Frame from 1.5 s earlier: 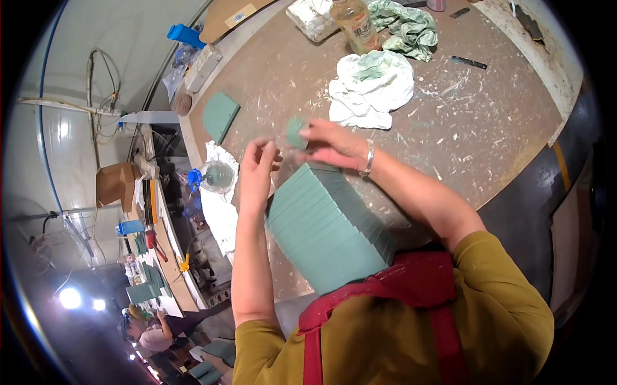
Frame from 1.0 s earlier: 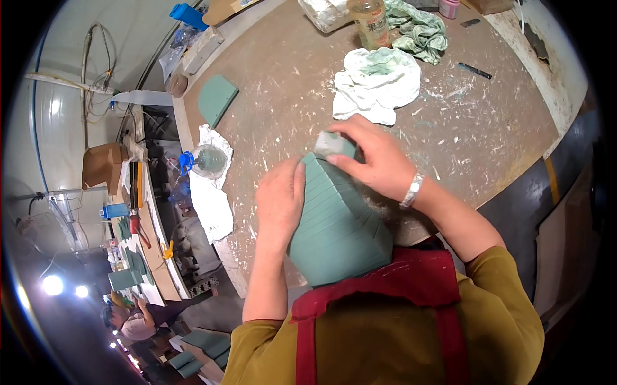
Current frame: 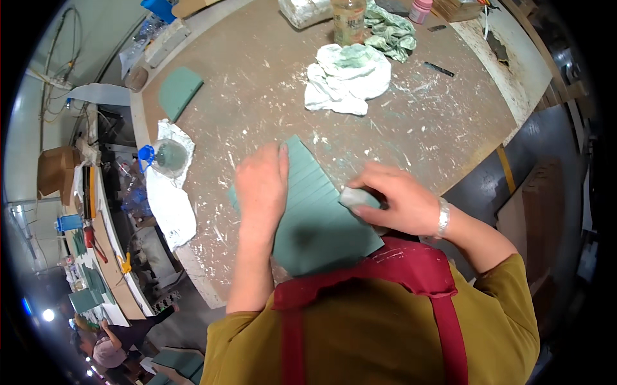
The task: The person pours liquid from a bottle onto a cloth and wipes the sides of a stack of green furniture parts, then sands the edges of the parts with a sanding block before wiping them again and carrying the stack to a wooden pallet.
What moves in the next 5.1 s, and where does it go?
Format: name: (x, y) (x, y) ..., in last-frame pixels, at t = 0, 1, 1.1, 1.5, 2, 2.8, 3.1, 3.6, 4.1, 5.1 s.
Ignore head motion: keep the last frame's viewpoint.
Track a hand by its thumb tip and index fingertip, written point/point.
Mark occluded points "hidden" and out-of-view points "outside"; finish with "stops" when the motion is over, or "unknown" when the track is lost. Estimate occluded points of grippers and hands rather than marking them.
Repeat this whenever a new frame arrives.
stack of green furniture parts: (316, 212) (320, 212) (321, 212) (321, 214) (316, 211) (312, 214) (295, 217) (300, 222) (346, 209) (296, 221)
small green sanding block: (359, 199) (387, 222) (395, 239) (397, 222) (404, 112) (401, 92) stops
left hand: (284, 151)/(276, 160) (286, 149)/(276, 159) (286, 150)/(276, 160) (286, 149)/(277, 153) (278, 151)/(270, 153) (263, 156)/(261, 146) (222, 228)/(223, 209) (235, 226)/(262, 204) (286, 207)/(294, 194) (305, 272)/(275, 244)
right hand: (360, 210)/(356, 193) (389, 236)/(381, 213) (398, 253)/(385, 231) (405, 236)/(393, 216) (403, 120)/(404, 103) (295, 145)/(278, 151) (298, 147)/(287, 157) (307, 149)/(297, 161) (356, 138)/(359, 148) (218, 191)/(238, 170)

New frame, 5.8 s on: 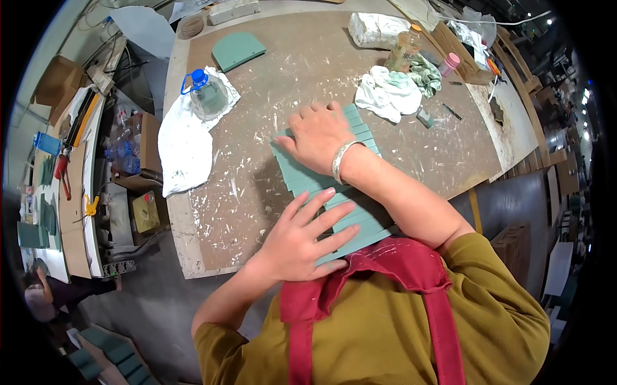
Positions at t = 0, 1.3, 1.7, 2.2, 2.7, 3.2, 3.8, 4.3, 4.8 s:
stack of green furniture parts: (335, 189) (344, 188) (339, 182) (344, 176) (350, 177) (343, 187) (351, 178) stops
left hand: (342, 263)/(354, 229) (275, 197)/(271, 185) (285, 143)/(285, 128) (263, 168)/(265, 149) (284, 148)/(285, 128) (275, 213)/(284, 197) (289, 138)/(283, 132) (287, 144)/(290, 134) (285, 143)/(280, 135)
right hand: (280, 139)/(298, 128) (290, 139)/(304, 128) (331, 94)/(327, 85) (381, 115)/(345, 106) (378, 121)/(356, 112) (376, 125)/(354, 114) (383, 125)/(364, 111) (391, 194)/(385, 147) (404, 228)/(392, 186)

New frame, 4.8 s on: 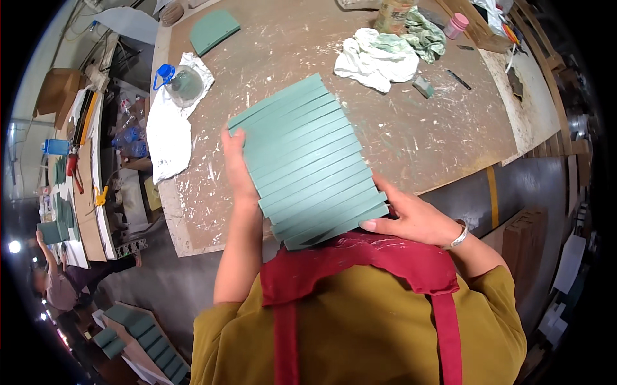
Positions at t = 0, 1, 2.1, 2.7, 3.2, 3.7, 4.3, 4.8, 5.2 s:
stack of green furniture parts: (307, 162) (308, 165) (308, 160) (303, 162) (302, 165) (305, 164) (287, 172) (288, 177) (308, 166)
left hand: (237, 130)/(242, 117) (232, 133)/(244, 121) (228, 121)/(244, 114) (220, 159)/(239, 138) (240, 187)/(257, 168) unknown
right hand: (366, 225)/(366, 170) (375, 117)/(354, 96) (352, 91)/(328, 75) (341, 98)/(324, 76) (339, 88)/(317, 85) (333, 89)/(310, 97) (276, 117)/(285, 107) (296, 117)/(301, 93) (294, 118)/(296, 95)

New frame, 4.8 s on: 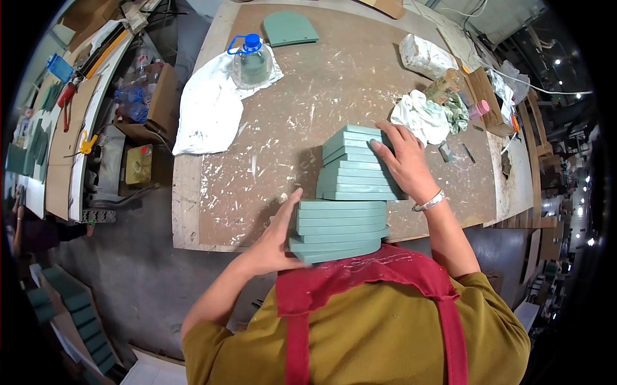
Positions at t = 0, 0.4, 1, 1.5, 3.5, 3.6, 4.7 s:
stack of green furniture parts: (352, 195) (366, 191) (369, 188) (374, 187) (370, 183) (369, 183) (377, 188)
left hand: (312, 267)/(296, 193) (347, 250)/(331, 197) (332, 127)/(329, 110) (343, 139)/(340, 119) (327, 148)/(317, 122) (322, 131)/(310, 111) (337, 124)/(344, 124)
right hand: (373, 147)/(377, 128) (372, 147)/(375, 128) (394, 150)/(385, 129) (417, 145)/(403, 131) (415, 151)/(407, 133) (416, 150)/(407, 133) (447, 149)/(454, 143)

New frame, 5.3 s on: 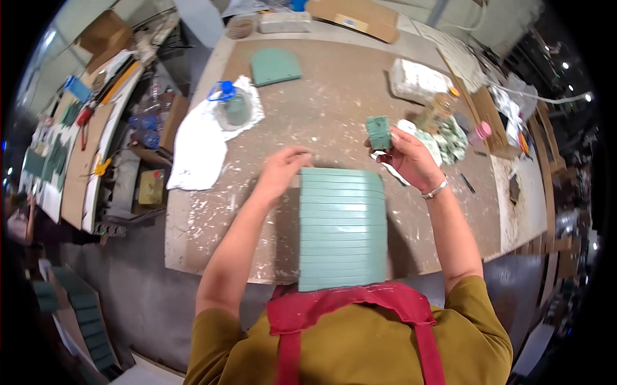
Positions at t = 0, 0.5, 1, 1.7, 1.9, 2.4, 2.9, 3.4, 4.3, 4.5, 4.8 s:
stack of green furniture parts: (342, 229) (342, 229) (338, 228) (337, 226) (337, 226) (337, 224) (334, 227) (335, 229) (329, 231) stops
small green sanding block: (378, 133) (322, 147) (270, 158) (291, 166) (292, 166) (295, 168) (299, 169) (303, 205) (297, 264) (287, 282) (273, 270)
left hand: (307, 157)/(312, 153) (318, 152)/(328, 138) (274, 166)/(270, 147) (289, 165)/(298, 158) (287, 163)/(295, 156) (296, 167)/(291, 157) (306, 175)/(292, 176) (308, 212)/(300, 212) (305, 269)/(296, 262) (299, 296)/(291, 284) (281, 283)/(274, 258)
right hand: (393, 134)/(374, 130) (335, 137)/(319, 141) (319, 199)/(325, 166) (332, 190)/(323, 167) (330, 190)/(322, 166) (328, 172)/(326, 165) (324, 173)/(329, 171) (325, 177)/(326, 166) stops

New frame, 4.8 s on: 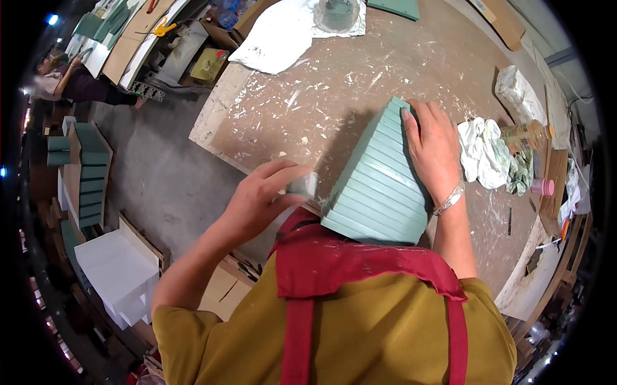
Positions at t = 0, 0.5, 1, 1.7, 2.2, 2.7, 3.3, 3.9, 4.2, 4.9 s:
stack of green furniture parts: (378, 175) (379, 174) (378, 172) (382, 172) (380, 169) (375, 169) (396, 171) (384, 170) (381, 182) (382, 181)
small green sanding block: (303, 185) (316, 184) (328, 161) (359, 125) (383, 92) (336, 62) (294, 42) stops
crumpled white cloth with green stain: (484, 152) (484, 152) (484, 152) (484, 152) (484, 152) (484, 152) (489, 145) (365, 62) (409, 124) (378, 120)
left hand: (302, 203)/(309, 173) (319, 197)/(317, 172) (330, 177)/(333, 150) (368, 138)/(366, 120) (389, 104)/(388, 84) (314, 45)/(306, 30) (406, 85)/(405, 99) (361, 68)/(363, 59) (398, 119)/(402, 96) (366, 128)/(365, 117)
right hand: (407, 113)/(410, 105) (407, 115)/(412, 107) (408, 116)/(412, 107) (409, 117)/(413, 108) (408, 115)/(410, 105) (414, 113)/(417, 106) (477, 159)/(477, 148) (407, 138)/(424, 109) (412, 144)/(427, 113) (409, 134)/(424, 109)

